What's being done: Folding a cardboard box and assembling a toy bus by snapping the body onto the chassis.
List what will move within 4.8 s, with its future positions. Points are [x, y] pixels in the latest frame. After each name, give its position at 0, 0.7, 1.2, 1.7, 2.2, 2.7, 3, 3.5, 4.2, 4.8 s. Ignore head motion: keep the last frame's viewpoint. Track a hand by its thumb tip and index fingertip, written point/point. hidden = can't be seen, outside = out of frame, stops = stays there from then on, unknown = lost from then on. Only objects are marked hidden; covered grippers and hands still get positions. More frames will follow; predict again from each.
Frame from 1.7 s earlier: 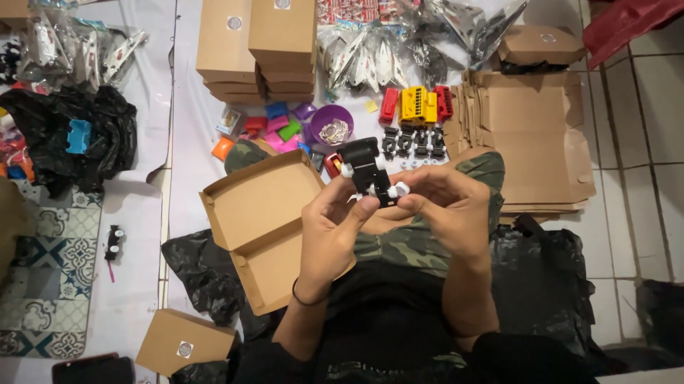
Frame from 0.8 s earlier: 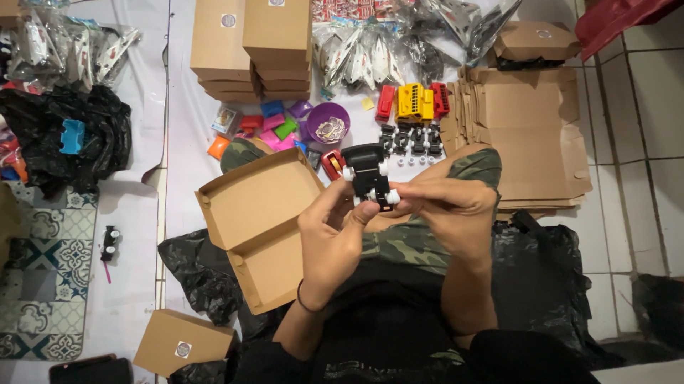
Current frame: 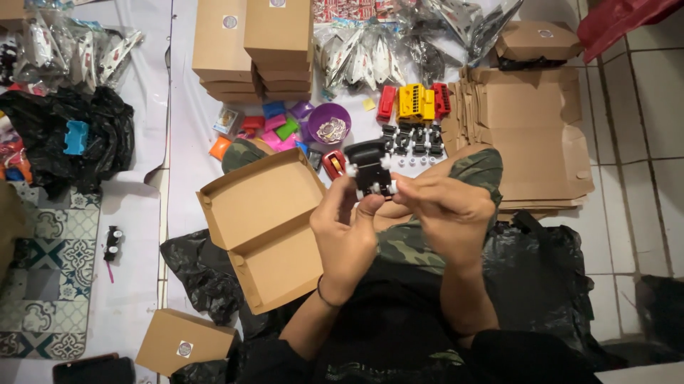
black toy chassis with white wheels: [370, 171] [387, 155] [395, 160] [396, 163] [396, 164] [394, 162] stops
left hand: [379, 194]/[369, 180] [392, 195]/[372, 150] [391, 189]/[379, 151] [385, 192]/[377, 156] [383, 195]/[377, 164] [385, 198]/[374, 161] [386, 198]/[381, 184] [381, 198]/[380, 177] [384, 193]/[384, 183] [396, 196]/[384, 184]
right hand: [398, 190]/[398, 193] [384, 198]/[394, 180] [390, 197]/[395, 183] [387, 198]/[395, 187] [388, 198]/[394, 191] [389, 196]/[397, 189] [391, 194]/[399, 184] [389, 191]/[396, 181] [392, 190]/[391, 190] [386, 191]/[384, 188]

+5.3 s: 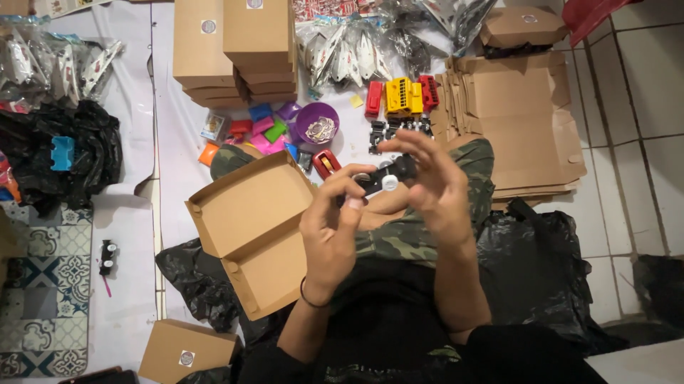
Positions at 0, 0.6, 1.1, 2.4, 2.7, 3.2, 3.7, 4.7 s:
black toy chassis with white wheels: [385, 176] [384, 177] [376, 188] [381, 180] [380, 181] [370, 190] [378, 184] [379, 182]
left hand: [361, 195]/[365, 192] [380, 196]/[336, 161] [379, 196]/[352, 170] [387, 197]/[380, 185] [386, 200]/[378, 188] [360, 186]/[356, 163] [375, 194]/[335, 151] [378, 193]/[326, 152]
right hand: [413, 195]/[400, 131] [401, 185]/[393, 158] [389, 192]/[388, 181] [390, 194]/[395, 189] [391, 193]/[394, 190] [390, 176]/[396, 157] [399, 169]/[413, 150] [405, 166]/[393, 174]

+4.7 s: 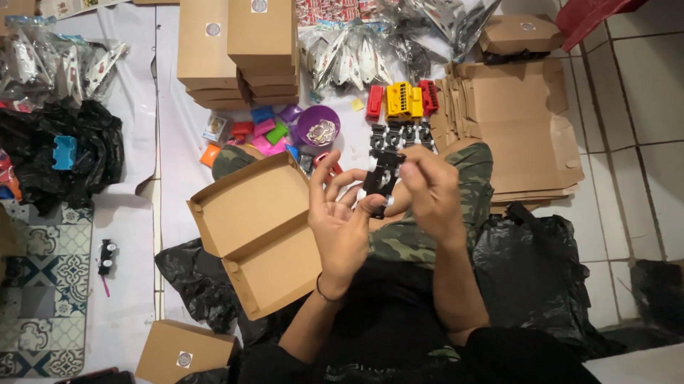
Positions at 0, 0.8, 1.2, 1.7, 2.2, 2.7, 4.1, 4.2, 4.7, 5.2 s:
black toy chassis with white wheels: [382, 182] [381, 175] [377, 179] [399, 189] [392, 189] [397, 189] [409, 193] [407, 192] [399, 182] [392, 159]
left hand: [380, 193]/[329, 152] [380, 188]/[329, 150] [390, 185]/[340, 161] [416, 194]/[380, 177] [405, 203]/[364, 183] [381, 200]/[353, 169] [401, 234]/[387, 194] [408, 231]/[383, 191] [395, 219]/[370, 182] [409, 202]/[367, 164]
right hand: [407, 166]/[395, 175] [401, 176]/[394, 155] [418, 168]/[393, 140] [447, 165]/[399, 151] [433, 166]/[401, 179] [404, 190]/[428, 158] [433, 189]/[440, 165] [433, 173]/[427, 167] [453, 168]/[417, 193] [409, 181]/[408, 167]

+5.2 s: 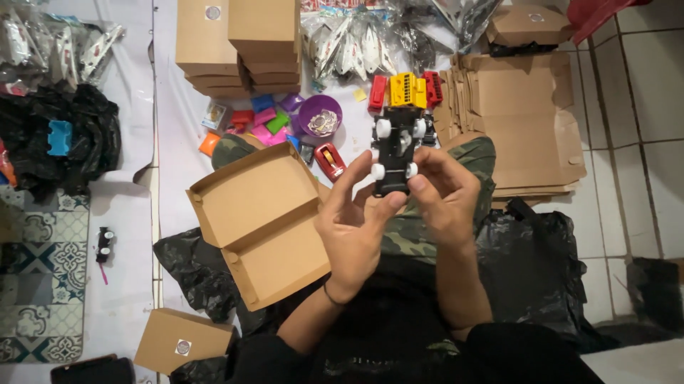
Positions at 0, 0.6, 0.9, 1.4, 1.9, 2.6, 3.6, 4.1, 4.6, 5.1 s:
black toy chassis with white wheels: [395, 153] [426, 167] [427, 160] [427, 163] [387, 170] [356, 175] [345, 172] [349, 170] [381, 163] [379, 165]
yellow toy bus body: [403, 90] [403, 90] [403, 90] [403, 90] [403, 90] [403, 90] [411, 83] [430, 99] [444, 137] [456, 151]
left hand: [412, 197]/[370, 157] [421, 194]/[384, 182] [423, 190]/[389, 182] [419, 195]/[387, 192] [375, 192]/[354, 177] [351, 184]/[344, 149] [333, 171]/[335, 155] [329, 159]/[355, 149] [357, 151]/[388, 145] [356, 152]/[387, 152]
right hand: [412, 176]/[411, 161] [444, 169]/[413, 176] [437, 175]/[411, 165] [468, 172]/[411, 193] [438, 152]/[398, 123] [401, 159]/[384, 162] [411, 93]/[411, 105] [427, 114]/[443, 78] [448, 170]/[463, 108] [442, 170]/[455, 122]

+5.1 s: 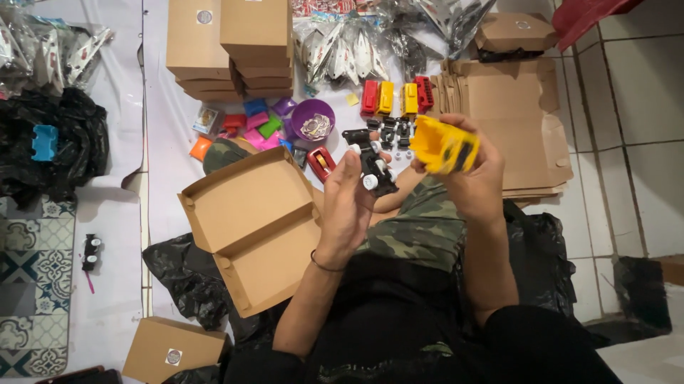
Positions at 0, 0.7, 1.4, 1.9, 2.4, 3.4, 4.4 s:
black toy chassis with white wheels: [370, 163] [365, 166] [357, 173] [355, 176] [362, 200] [372, 213] [369, 184]
yellow toy bus body: [445, 146] [411, 158] [382, 168] [379, 174] [389, 198] [396, 211] [402, 192]
left hand: [347, 150]/[377, 150] [355, 147]/[357, 127] [343, 152]/[352, 136] [332, 157]/[347, 135] [332, 183]/[352, 147] [360, 200]/[379, 159] [359, 208]/[369, 153]
right hand: [431, 168]/[443, 121] [405, 168]/[413, 115] [382, 170]/[383, 132] [380, 180]/[377, 136] [380, 218]/[384, 151] [385, 238]/[394, 170] [372, 212]/[399, 168]

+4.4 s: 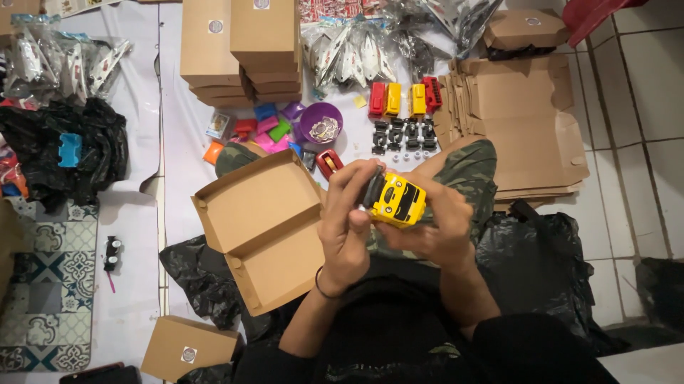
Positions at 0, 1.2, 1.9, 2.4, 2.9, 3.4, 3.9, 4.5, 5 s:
black toy chassis with white wheels: [372, 191] [371, 182] [377, 204] [377, 207] [383, 209] [383, 212] [387, 214] [393, 195] [394, 191]
yellow toy bus body: [399, 201] [394, 189] [391, 226] [389, 228] [385, 232] [386, 234] [392, 238] [395, 219] [396, 215]
left hand: [360, 215]/[371, 160] [420, 217]/[367, 153] [412, 255]/[378, 182] [418, 265]/[382, 194] [394, 268]/[365, 207] [394, 272]/[357, 219] [400, 270]/[366, 228] [401, 255]/[360, 203] [415, 259]/[376, 182]
right hand: [377, 218]/[402, 174] [369, 217]/[396, 155] [391, 212]/[397, 201] [378, 249]/[399, 215] [379, 255]/[396, 220] [380, 256]/[405, 213] [389, 252]/[426, 207] [389, 232]/[430, 185] [399, 256]/[402, 178]

